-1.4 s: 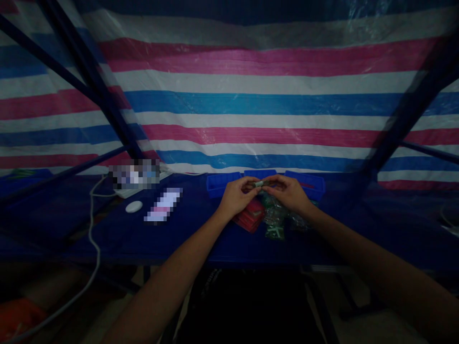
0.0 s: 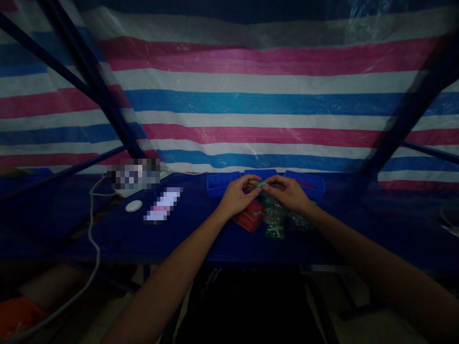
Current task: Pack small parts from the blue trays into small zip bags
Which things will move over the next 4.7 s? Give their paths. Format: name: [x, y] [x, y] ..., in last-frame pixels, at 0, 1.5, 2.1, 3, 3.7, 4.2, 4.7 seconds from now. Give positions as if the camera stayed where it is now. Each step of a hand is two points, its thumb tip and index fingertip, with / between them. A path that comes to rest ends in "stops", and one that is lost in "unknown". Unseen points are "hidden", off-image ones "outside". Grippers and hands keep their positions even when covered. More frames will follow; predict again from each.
small clear bag with green part: [262, 184] [273, 173] [274, 167] hidden hidden hidden hidden
small clear zip bag: hidden hidden hidden [259, 190] [270, 176] [262, 180] [259, 179]
left hand: [262, 190]/[262, 181] [247, 188]/[251, 183] [248, 185]/[252, 182] [247, 185]/[252, 183] [248, 186]/[253, 183] [259, 187]/[261, 179] [257, 184]/[255, 172]
right hand: [265, 189]/[264, 185] [277, 180]/[273, 175] [277, 178]/[274, 167] [262, 195]/[256, 193] [273, 180]/[276, 168] [266, 187]/[267, 174] [267, 184]/[267, 175]

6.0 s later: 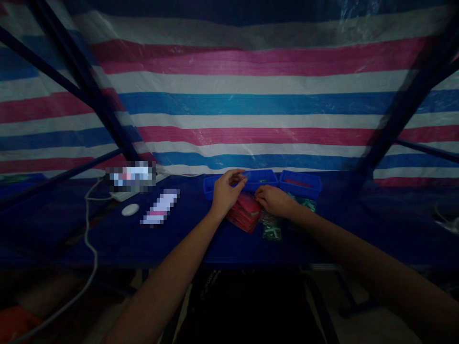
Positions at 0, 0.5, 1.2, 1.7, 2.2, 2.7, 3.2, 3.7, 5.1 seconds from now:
small clear zip bag: [244, 178] [249, 180] [253, 183] [255, 183] [257, 182] [258, 181] [256, 181] [230, 180] hidden
pink zip bag: hidden hidden [249, 204] [249, 204] [249, 204] [249, 204] [249, 204] [249, 204] [258, 184]
left hand: [247, 180]/[246, 172] [248, 183]/[248, 172] [250, 187]/[254, 176] [254, 188]/[254, 178] [252, 184]/[252, 173] [254, 186]/[255, 174] [255, 188]/[255, 175] [227, 179]/[230, 175] [252, 187]/[252, 185]
right hand: [259, 200]/[256, 203] [261, 194]/[256, 193] [264, 188]/[256, 186] [261, 188]/[253, 182] [262, 183]/[263, 176] [262, 182]/[264, 175] [262, 183]/[263, 175] [260, 190]/[256, 185] [261, 186]/[263, 177]

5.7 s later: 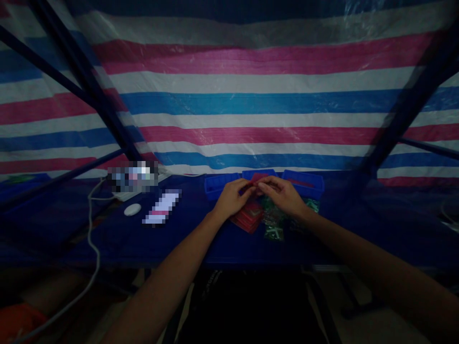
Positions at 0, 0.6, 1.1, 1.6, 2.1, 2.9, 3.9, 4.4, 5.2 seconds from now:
pink zip bag: [258, 183] [264, 180] [253, 177] [267, 177] [255, 179] [263, 178] [291, 178] [290, 180] hidden
left hand: [257, 191]/[258, 187] [252, 184]/[252, 178] [251, 184]/[254, 182] [251, 184]/[252, 176] [253, 184]/[257, 182] [253, 185]/[254, 181] [253, 187]/[255, 182] [252, 189]/[255, 186] [253, 190]/[256, 189]
right hand: [261, 186]/[258, 185] [267, 181]/[270, 180] [266, 182]/[265, 178] [268, 180]/[272, 179] [264, 182]/[265, 178] [271, 177]/[272, 175] [292, 168]/[295, 179] unknown

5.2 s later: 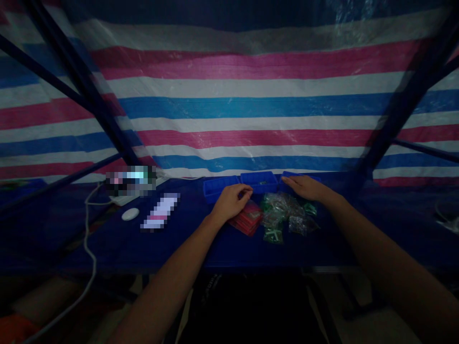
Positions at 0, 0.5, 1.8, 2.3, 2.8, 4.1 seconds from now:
left hand: [252, 193]/[255, 192] [251, 194]/[255, 194] [260, 194]/[261, 189] [257, 191]/[258, 189] [257, 192]/[258, 188] [255, 190]/[255, 181]
right hand: [284, 180]/[283, 188] [281, 185]/[281, 185] [264, 188]/[260, 182] stops

